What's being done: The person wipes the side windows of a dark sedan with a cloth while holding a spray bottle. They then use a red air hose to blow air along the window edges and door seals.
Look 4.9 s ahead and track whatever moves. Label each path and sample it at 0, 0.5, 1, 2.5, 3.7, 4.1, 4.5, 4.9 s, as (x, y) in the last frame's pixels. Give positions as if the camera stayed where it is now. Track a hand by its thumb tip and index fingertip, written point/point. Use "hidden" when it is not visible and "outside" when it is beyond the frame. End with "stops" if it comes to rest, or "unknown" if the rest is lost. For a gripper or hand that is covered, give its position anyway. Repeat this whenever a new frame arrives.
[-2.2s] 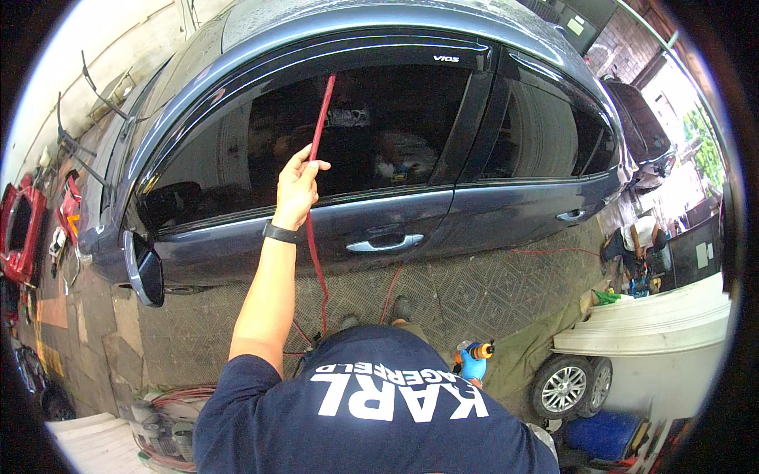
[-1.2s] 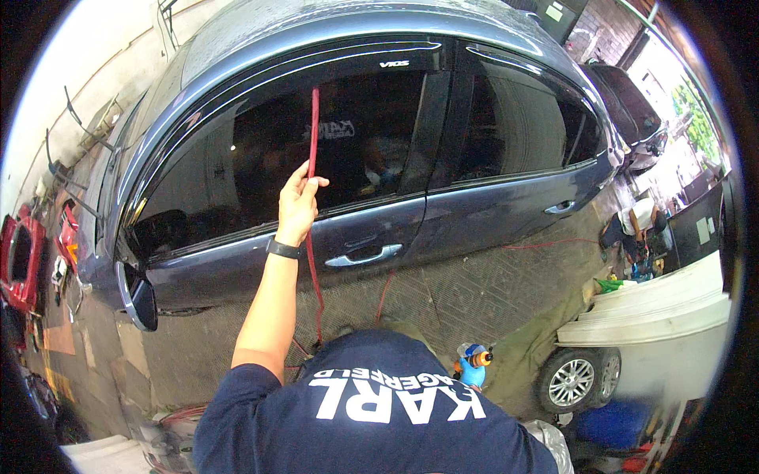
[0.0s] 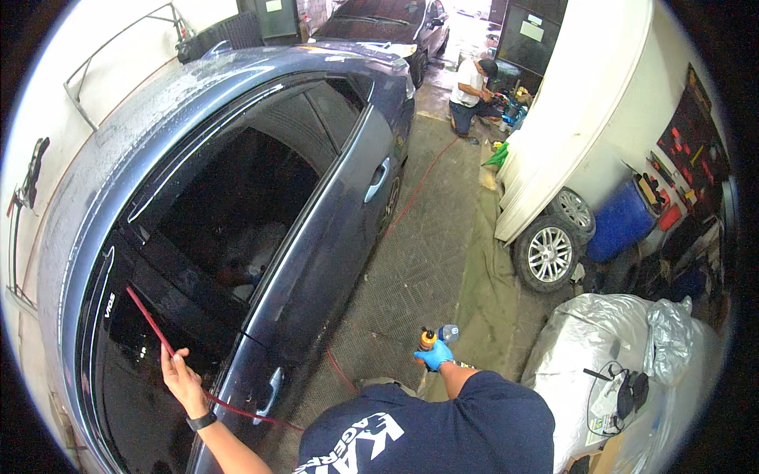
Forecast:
red air hose: (170, 348) (165, 350) (158, 396) (163, 456) (176, 467) (171, 449) (173, 464) (178, 473)
orange spray bottle: (428, 342) (429, 331) (425, 364) (404, 380) (405, 388) (415, 387) (416, 389) (403, 393)
left hand: (176, 355)/(165, 341) (172, 357)/(164, 343) (162, 400)/(151, 385) (165, 459)/(157, 448) (180, 470)/(171, 461) (173, 451)/(163, 441) (176, 466)/(168, 458) outside/(175, 468)
right hand: (415, 355)/(425, 347) (417, 340)/(426, 327) (412, 373)/(418, 364) (393, 392)/(397, 383) (394, 400)/(398, 391) (404, 399)/(409, 389) (406, 400)/(410, 390) (395, 403)/(398, 397)

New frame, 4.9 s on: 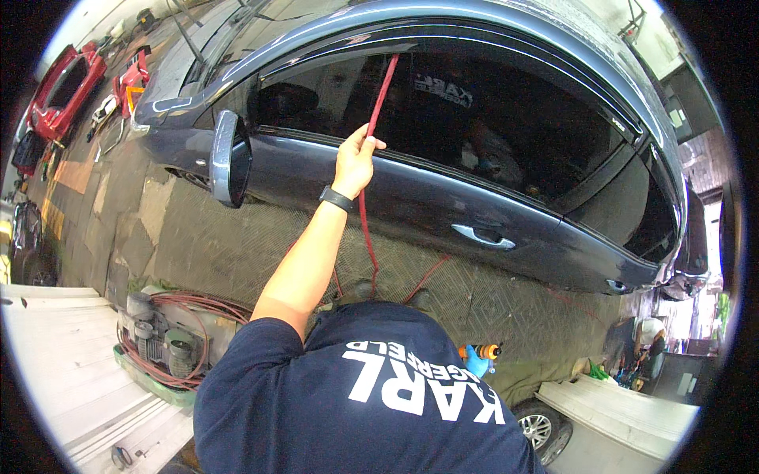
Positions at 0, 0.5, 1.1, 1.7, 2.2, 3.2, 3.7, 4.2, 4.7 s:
red air hose: (370, 133) (346, 139) (328, 143) (300, 147) (327, 148) (309, 144) (349, 142) (329, 131) (279, 132)
orange spray bottle: (482, 352) (487, 352) (488, 353) (486, 352) (482, 355) (485, 354) (499, 354) (499, 350) (498, 339)
left hand: (371, 139)/(374, 128) (349, 144)/(348, 131) (330, 149)/(332, 138) (306, 153)/(306, 144) (328, 152)/(327, 141) (313, 148)/(317, 139) (353, 148)/(353, 137) (335, 135)/(331, 126) (282, 134)/(280, 130)
right hand: (469, 347)/(475, 348) (473, 349)/(480, 349) (474, 349)/(480, 349) (472, 349)/(481, 348) (469, 350)/(476, 349) (474, 349)/(480, 350) (488, 348)/(493, 349) (488, 343)/(494, 342) (490, 332)/(494, 332)

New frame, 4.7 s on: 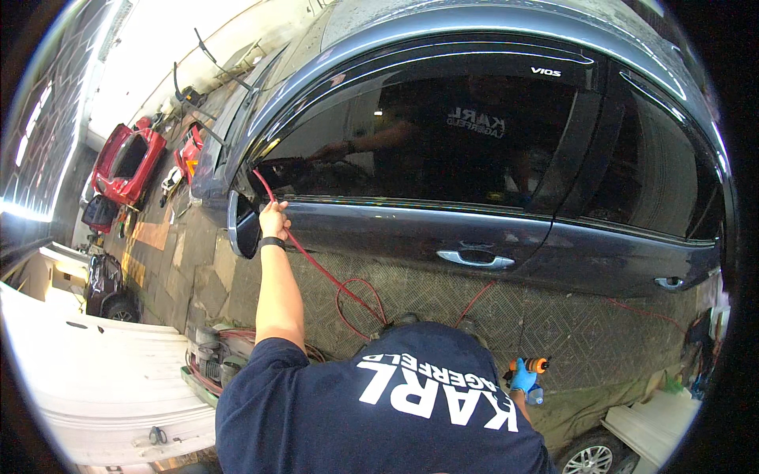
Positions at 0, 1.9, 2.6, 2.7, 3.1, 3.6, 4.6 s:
red air hose: (274, 200) (291, 204) (277, 197) (278, 194) (285, 189) (300, 185) (341, 171)
left hand: (275, 201)/(276, 198) (298, 204)/(299, 197) (278, 198)/(277, 193) (279, 196)/(280, 191) (286, 193)/(290, 188) (304, 189)/(308, 186) (346, 173)/(348, 164)

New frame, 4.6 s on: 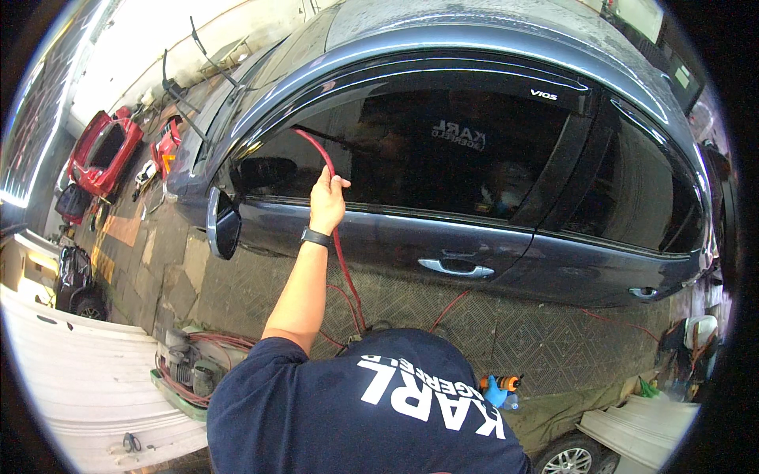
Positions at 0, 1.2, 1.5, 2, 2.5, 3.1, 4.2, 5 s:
red air hose: (332, 173) (388, 165) (404, 163) (430, 166) (454, 171) (488, 173) (548, 191) (541, 188)
orange spray bottle: (503, 383) (498, 390) (497, 392) (495, 395) (496, 396) (495, 399) (498, 417) (514, 407)
left hand: (337, 175)/(339, 167) (391, 168)/(392, 157) (406, 168)/(409, 157) (433, 171)/(434, 156) (458, 178)/(459, 157) (489, 181)/(493, 161) (548, 198)/(554, 181) (540, 195)/(545, 178)
right hand: (492, 376)/(499, 376) (488, 382)/(494, 383) (486, 383)/(493, 384) (485, 386)/(491, 387) (487, 388)/(492, 390) (487, 390)/(491, 394) (491, 407)/(495, 410) (504, 399)/(510, 400)

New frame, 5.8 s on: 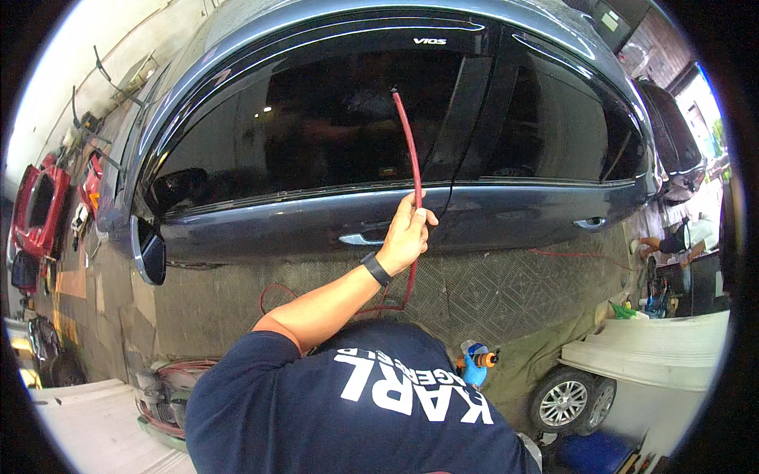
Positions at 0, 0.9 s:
red air hose: (419, 203) (450, 243)
left hand: (423, 209)/(423, 193) (451, 252)/(458, 239)

